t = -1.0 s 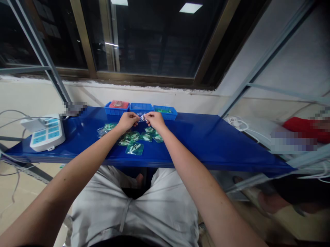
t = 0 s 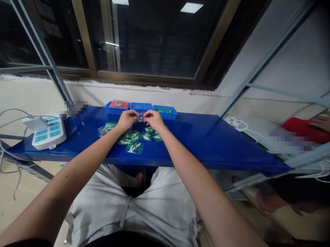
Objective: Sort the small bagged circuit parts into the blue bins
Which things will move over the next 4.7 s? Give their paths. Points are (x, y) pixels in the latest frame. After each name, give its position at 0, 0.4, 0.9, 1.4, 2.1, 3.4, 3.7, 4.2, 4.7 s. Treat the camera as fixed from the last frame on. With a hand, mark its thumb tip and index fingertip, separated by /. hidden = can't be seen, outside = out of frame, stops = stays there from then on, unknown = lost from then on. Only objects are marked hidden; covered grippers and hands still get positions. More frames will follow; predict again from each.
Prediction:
clear bag of small dark parts: (141, 119) (142, 117) (133, 104) hidden hidden hidden hidden hidden hidden
clear bag of small dark parts: hidden hidden hidden hidden (131, 126) (140, 118) (140, 118) (140, 120) (137, 108)
left hand: (140, 118)/(140, 117) (139, 118)/(141, 116) (137, 108)/(138, 102) (131, 116)/(129, 116) (134, 126)/(131, 126) (141, 114)/(140, 117) (141, 117)/(139, 118) (140, 119)/(140, 117) (138, 114)/(140, 107)

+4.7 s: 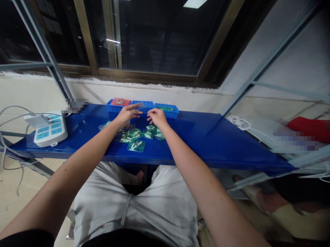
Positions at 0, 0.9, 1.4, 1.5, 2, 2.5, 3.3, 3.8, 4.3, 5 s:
bag of green circuit boards: hidden hidden (135, 130) (135, 129) (135, 122) (144, 119) (141, 118) (142, 111) (142, 114) (162, 109)
left hand: (139, 112)/(141, 105) (143, 128)/(144, 126) (141, 137)/(145, 129) (143, 133)/(144, 129) (140, 116)/(137, 117) (141, 116)/(138, 114) (140, 114)/(139, 114) (141, 115)/(138, 114) (140, 115)/(137, 112) (142, 141)/(150, 125)
right hand: (148, 114)/(147, 114) (146, 118)/(145, 119) (145, 119)/(144, 119) (145, 119)/(144, 120) (141, 118)/(141, 120) (145, 114)/(145, 114) (145, 114)/(145, 116) (144, 116)/(146, 114) (145, 118)/(145, 113) (164, 109)/(165, 106)

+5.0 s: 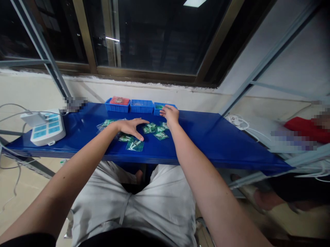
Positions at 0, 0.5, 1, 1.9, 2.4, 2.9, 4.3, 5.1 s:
pile of bagged circuit parts: (134, 134) (135, 133) (140, 130) (144, 120) (141, 118) (143, 120) (145, 124) (145, 124)
left hand: (141, 140)/(149, 124) (138, 125)/(133, 112) (138, 137)/(133, 117) (147, 123)/(143, 115) (143, 120)/(140, 112) (142, 117)/(138, 109) (141, 113)/(138, 115) (137, 114)/(141, 112)
right hand: (163, 108)/(164, 105) (154, 116)/(162, 117) (144, 118)/(145, 117) (148, 119)/(151, 125) (145, 121)/(146, 124) (152, 121)/(151, 116) (147, 112)/(148, 115) (146, 114)/(146, 110)

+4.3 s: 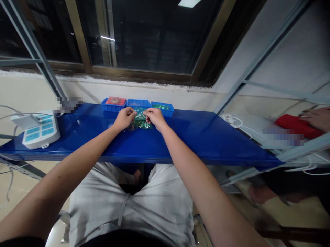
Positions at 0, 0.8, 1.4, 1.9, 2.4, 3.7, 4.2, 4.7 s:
bag of green circuit boards: (140, 115) (139, 114) (138, 114) (158, 106) (159, 106) stops
left hand: (137, 113)/(134, 116) (134, 114)/(137, 112) (135, 115)/(136, 111) (137, 120)/(137, 115) (137, 123)/(137, 117) (136, 121)/(137, 121) (135, 112)/(135, 112) (135, 115)/(133, 116)
right hand: (144, 112)/(145, 115) (142, 114)/(143, 110) (142, 115)/(140, 113) (159, 108)/(163, 102) (159, 109)/(155, 104) (144, 116)/(142, 114) (140, 114)/(141, 116) (141, 115)/(142, 118)

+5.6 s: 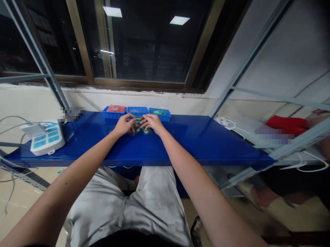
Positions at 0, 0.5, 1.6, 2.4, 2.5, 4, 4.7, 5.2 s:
bag of green circuit boards: (138, 122) (137, 121) (157, 112) stops
left hand: (137, 120)/(136, 120) (136, 121)/(133, 120) (137, 129)/(137, 123) (135, 127)/(137, 125) (136, 127)/(137, 124) (135, 120)/(133, 120) stops
right hand: (142, 115)/(142, 119) (141, 122)/(142, 120) (153, 116)/(154, 108) (143, 124)/(141, 125) (143, 124)/(141, 125) (142, 121)/(142, 123) (143, 122)/(143, 125) (142, 118)/(140, 119)

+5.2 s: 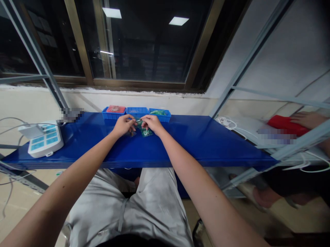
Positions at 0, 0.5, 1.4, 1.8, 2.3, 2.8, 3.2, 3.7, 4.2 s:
bag of green circuit boards: (138, 122) (138, 119) (154, 114) (160, 113) stops
left hand: (136, 120)/(135, 121) (137, 123)/(135, 121) (134, 125)/(133, 123) (135, 127)/(134, 125) (135, 127)/(134, 125) (134, 129)/(135, 124) (134, 124)/(133, 117) (135, 121)/(134, 122) (136, 120)/(135, 122)

